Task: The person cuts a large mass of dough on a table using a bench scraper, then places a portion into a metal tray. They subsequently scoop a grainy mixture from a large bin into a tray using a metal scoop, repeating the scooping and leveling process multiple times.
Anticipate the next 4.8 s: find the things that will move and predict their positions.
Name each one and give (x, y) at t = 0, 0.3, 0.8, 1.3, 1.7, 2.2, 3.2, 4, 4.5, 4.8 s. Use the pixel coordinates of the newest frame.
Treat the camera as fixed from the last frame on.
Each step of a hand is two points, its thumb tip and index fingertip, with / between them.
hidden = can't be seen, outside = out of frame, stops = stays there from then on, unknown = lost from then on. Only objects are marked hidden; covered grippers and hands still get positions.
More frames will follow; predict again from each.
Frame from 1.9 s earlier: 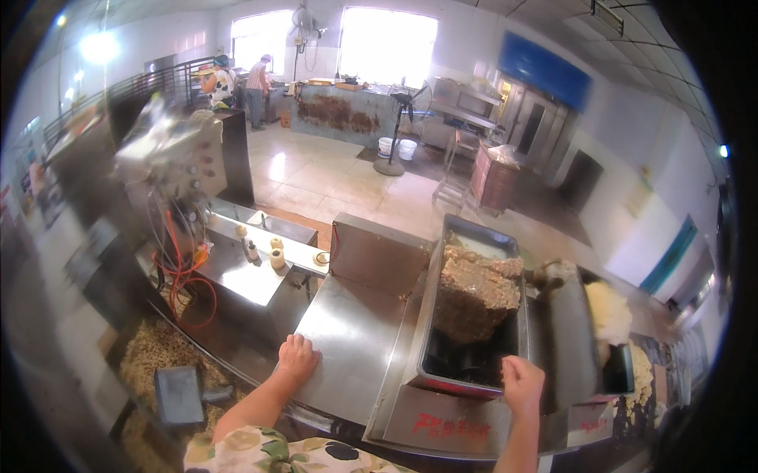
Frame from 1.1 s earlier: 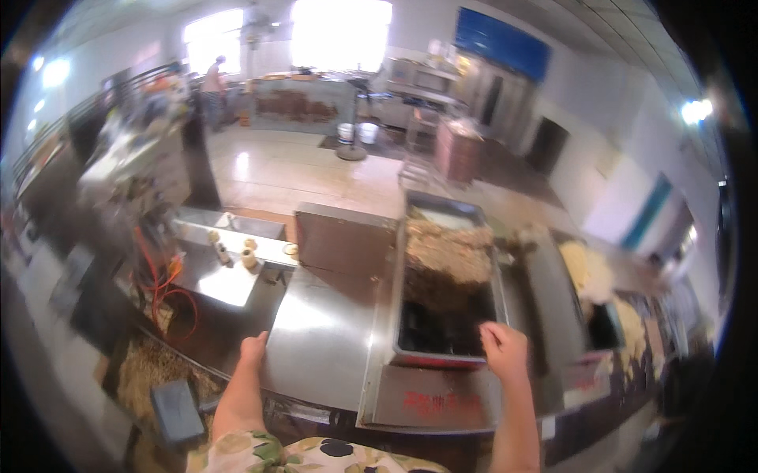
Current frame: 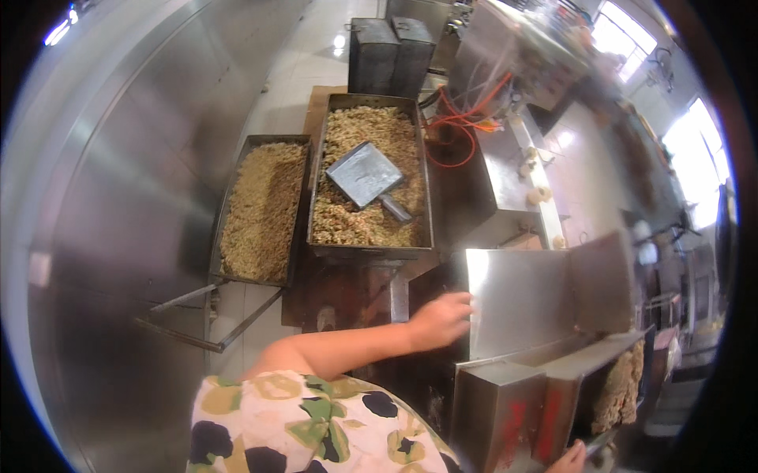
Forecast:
square open-ended metal tray: (365, 175) (365, 175) (365, 175) (368, 158) (356, 140) (348, 103) (359, 124) (357, 125) stops
small metal scoop with handle: (394, 208) (394, 208) (394, 208) (389, 198) (409, 190) (421, 220) (398, 222) (325, 219) (365, 187) (330, 229)
left hand: (465, 325)/(473, 310) (334, 281)/(337, 276) (317, 243)/(318, 240) (351, 200)/(347, 207) (314, 185)/(312, 184) (306, 140)/(309, 123) (339, 134)/(348, 129) stops
right hand: (582, 441)/(580, 438) (579, 394)/(585, 386) (402, 233)/(406, 223) (397, 227)/(398, 214) (414, 213)/(416, 214) (420, 246)/(423, 244) (385, 238)/(389, 238) (335, 244)/(334, 240) (371, 214)/(372, 210) (344, 252)/(344, 247)

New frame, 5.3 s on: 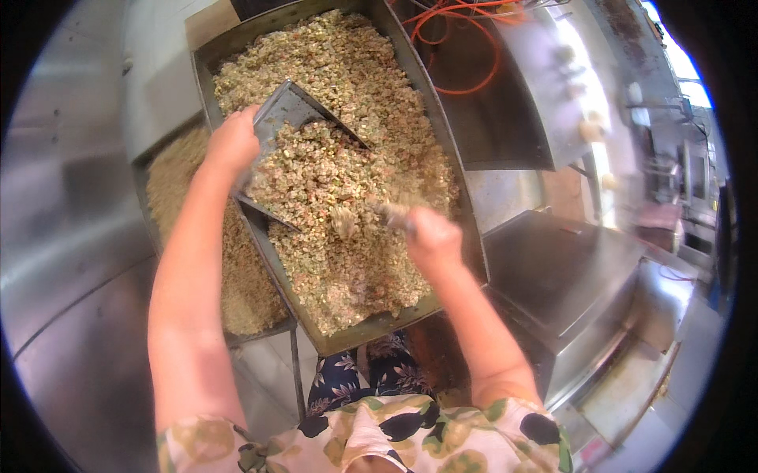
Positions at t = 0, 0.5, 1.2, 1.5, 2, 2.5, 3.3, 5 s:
square open-ended metal tray: (296, 144) (294, 144) (303, 142) (302, 146) (297, 149) (297, 157) (297, 154) (351, 281)
small metal scoop with handle: (391, 215) (429, 185) (453, 252) (444, 251) (380, 200) (432, 263) (393, 194) hidden
left hand: (247, 135)/(258, 107) (246, 131)/(258, 104) (257, 129)/(270, 105) (260, 131)/(274, 109) (259, 133)/(270, 111) (255, 135)/(266, 117) (257, 144)/(264, 119) (279, 320)/(278, 279)
right hand: (414, 220)/(412, 221) (443, 198)/(448, 194) (435, 262)/(439, 257) (424, 261)/(429, 256) (370, 217)/(373, 202) (420, 279)/(427, 265) (375, 217)/(374, 202) (461, 221)/(445, 189)

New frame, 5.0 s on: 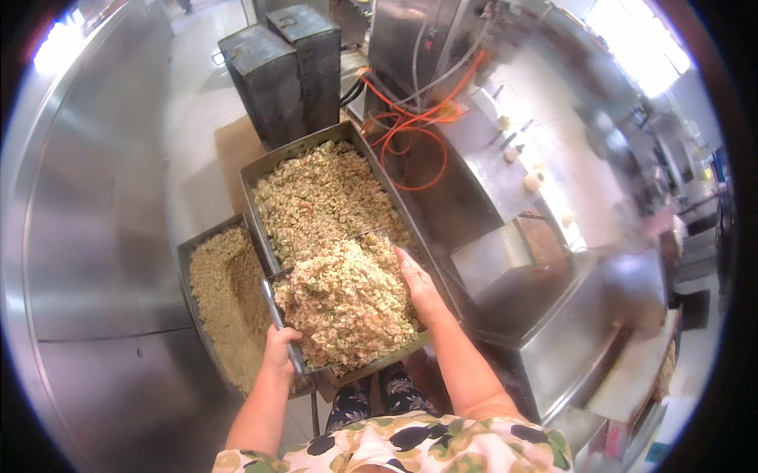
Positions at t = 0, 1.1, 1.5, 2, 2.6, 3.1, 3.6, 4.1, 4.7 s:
square open-ended metal tray: (343, 307) (401, 377) (599, 441) (640, 463) (341, 270) (294, 312) (387, 312) (509, 342) (536, 333)
left hand: (299, 333)/(299, 311) (303, 366)/(305, 362) (615, 450)/(628, 425) unknown
right hand: (403, 262)/(398, 249) (504, 403)/(502, 371) (609, 462)/(614, 429) (588, 451)/(600, 444) (604, 454)/(611, 444) (606, 445)/(610, 437) (599, 448)/(600, 443) (591, 449)/(591, 446) (583, 450)/(583, 450)

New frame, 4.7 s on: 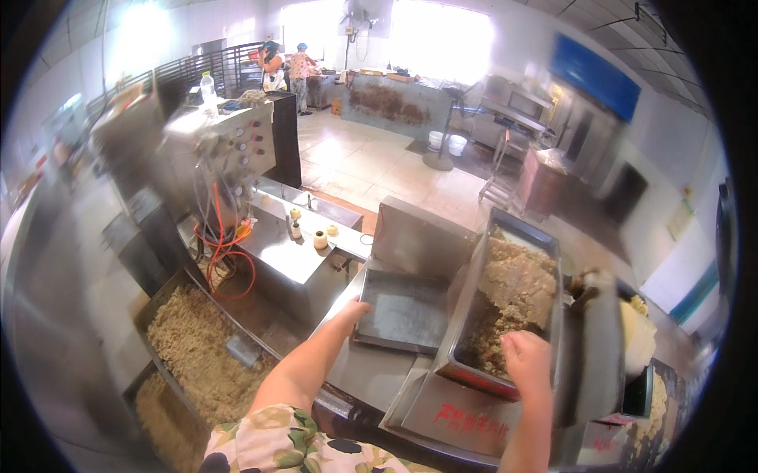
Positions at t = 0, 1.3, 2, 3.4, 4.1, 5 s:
left hand: (370, 309)/(371, 300) (506, 334)/(509, 329) (503, 331)/(507, 319) (514, 332)/(502, 335) (508, 330)/(504, 331) (508, 328)/(504, 329)

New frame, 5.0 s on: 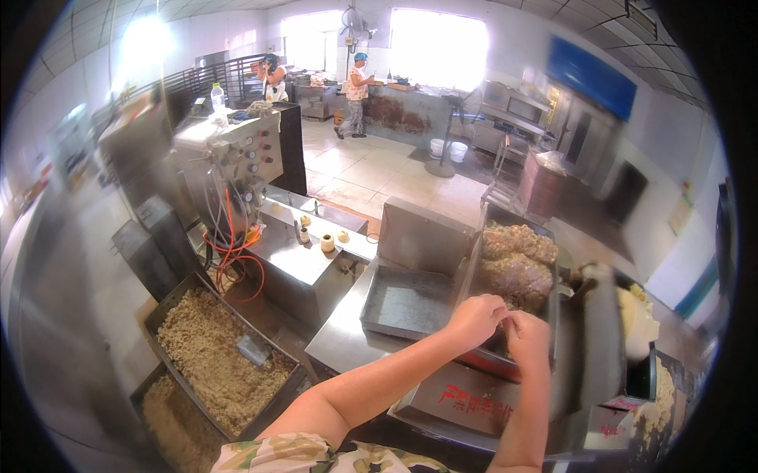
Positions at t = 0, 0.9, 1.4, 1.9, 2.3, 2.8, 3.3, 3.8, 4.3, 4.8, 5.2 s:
left hand: (504, 310)/(500, 313) (495, 307)/(502, 303) (500, 319)/(502, 312) (502, 309)/(499, 311) (500, 311)/(509, 306) (552, 322)/(552, 298) (539, 270)/(531, 252) (548, 333)/(568, 297) (586, 288)/(598, 272) (523, 285)/(521, 261) (506, 319)/(512, 302)
right hand: (508, 321)/(508, 317) (506, 320)/(508, 317) (510, 318)/(510, 316) (509, 318)/(509, 315) (515, 314)/(514, 309) (555, 303)/(539, 287) (553, 302)/(529, 271) (572, 293)/(552, 270) (609, 293)/(602, 261) (551, 314)/(552, 285) (537, 323)/(550, 307)

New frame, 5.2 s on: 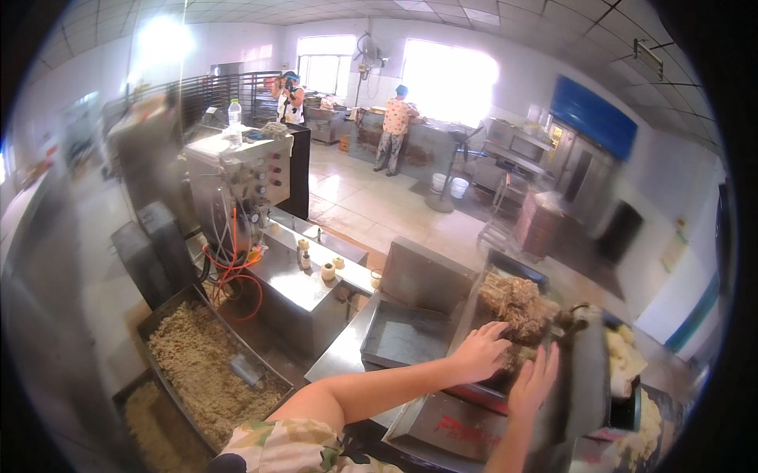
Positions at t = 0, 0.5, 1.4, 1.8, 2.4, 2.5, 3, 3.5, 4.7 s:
right hand: (530, 363)/(543, 348) (534, 364)/(541, 352) (533, 364)/(538, 354) (534, 364)/(538, 355) (535, 365)/(539, 355) (534, 367)/(537, 356) (532, 365)/(533, 360) stops

